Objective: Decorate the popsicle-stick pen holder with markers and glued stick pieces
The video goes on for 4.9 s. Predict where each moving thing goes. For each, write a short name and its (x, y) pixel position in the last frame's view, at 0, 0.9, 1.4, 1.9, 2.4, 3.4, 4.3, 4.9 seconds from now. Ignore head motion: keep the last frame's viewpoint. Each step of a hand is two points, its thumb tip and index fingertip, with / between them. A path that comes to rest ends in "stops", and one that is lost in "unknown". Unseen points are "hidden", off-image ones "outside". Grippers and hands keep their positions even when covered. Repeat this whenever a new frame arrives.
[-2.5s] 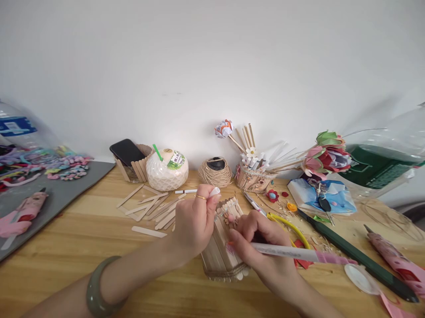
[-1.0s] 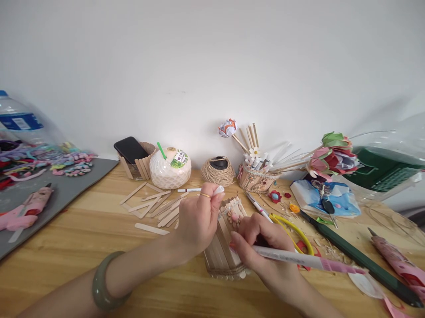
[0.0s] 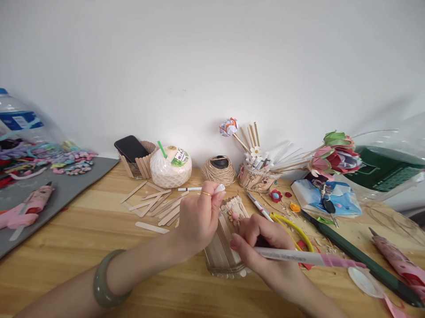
popsicle-stick pen holder: (224, 240) (225, 240) (225, 240) (226, 240) (235, 242) (234, 232) (231, 237) (229, 228)
white and pink marker: (299, 257) (301, 252) (301, 255) (302, 253) (295, 220) (276, 211) (281, 212) (281, 214)
small white marker cap: (220, 188) (220, 188) (219, 188) (219, 189) (219, 192) (207, 193) (203, 192) (202, 195)
left hand: (216, 191)/(222, 191) (216, 191)/(221, 190) (216, 190)/(221, 191) (217, 190)/(221, 191) (220, 197)/(224, 200) (208, 195)/(213, 198) (203, 193)/(208, 194) (204, 195)/(208, 195)
right hand: (233, 236)/(257, 254) (235, 237)/(262, 254) (235, 237)/(262, 252) (235, 236)/(264, 251) (260, 209)/(278, 230) (256, 193)/(245, 184) (257, 195)/(246, 195) (252, 200)/(248, 197)

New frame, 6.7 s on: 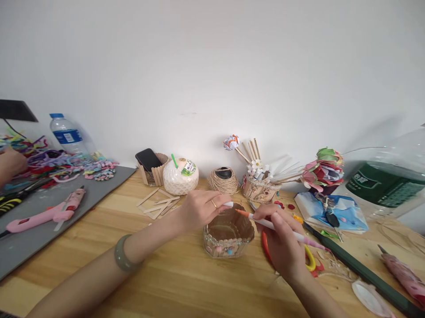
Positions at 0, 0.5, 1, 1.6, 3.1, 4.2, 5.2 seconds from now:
white and pink marker: (282, 231) (282, 229) (278, 232) (284, 238) (248, 202) (281, 199) (264, 175)
small white marker cap: (228, 205) (230, 209) (238, 221) (246, 231) (238, 212) hidden hidden
left hand: (230, 206)/(230, 203) (232, 212)/(234, 206) (240, 221)/(239, 217) (246, 232)/(242, 232) (245, 216)/(231, 231) (220, 242)/(212, 255) (216, 230)/(207, 247)
right hand: (267, 212)/(255, 223) (271, 209)/(267, 226) (261, 210)/(258, 228) (268, 213)/(265, 234) (251, 208)/(244, 200) (275, 192)/(269, 193) (266, 188)/(260, 187)

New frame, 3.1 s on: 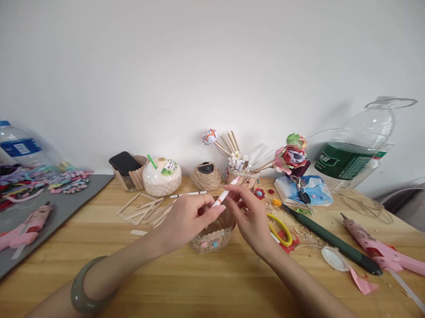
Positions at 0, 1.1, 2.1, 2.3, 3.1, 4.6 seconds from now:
popsicle-stick pen holder: (212, 231) (209, 225) (203, 223) (199, 219) (214, 201) (212, 203)
white and pink marker: (225, 193) (258, 185) (243, 165) hidden hidden hidden
left hand: (222, 205)/(210, 223) (202, 234)/(195, 248) (196, 224)/(189, 242) (196, 208)/(188, 223) (198, 185)/(201, 177) (209, 215)/(207, 185)
right hand: (229, 197)/(222, 191) (253, 179)/(248, 181) (245, 177)/(241, 176) (227, 194)/(225, 188) (226, 195)/(223, 184) (221, 211)/(221, 183)

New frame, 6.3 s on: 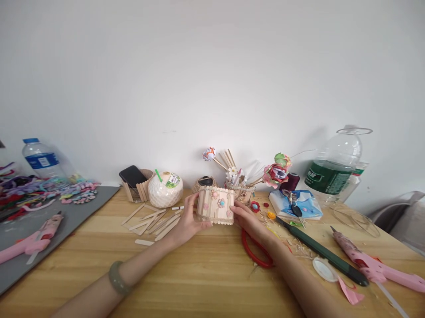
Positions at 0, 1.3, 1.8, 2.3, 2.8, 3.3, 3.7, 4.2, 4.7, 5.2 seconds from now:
popsicle-stick pen holder: (216, 205) (231, 231) (228, 222) (225, 214) (214, 206) (213, 208) (211, 209) (217, 220) stops
left hand: (213, 222)/(201, 192) (219, 256)/(221, 267) unknown

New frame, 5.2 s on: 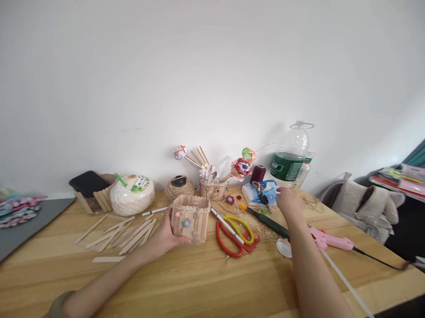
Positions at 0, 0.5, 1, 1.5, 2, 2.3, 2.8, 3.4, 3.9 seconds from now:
popsicle-stick pen holder: (191, 219) (190, 215) (190, 215) (189, 216) (190, 215) (190, 215) (190, 214) (185, 210) (184, 210)
left hand: (193, 237)/(180, 201) (192, 232)/(176, 199) (192, 230)/(176, 199) (191, 230)/(176, 200) (192, 231)/(176, 200) (191, 231)/(175, 199) (190, 230)/(176, 199) (189, 222)/(176, 198) (187, 223)/(175, 199)

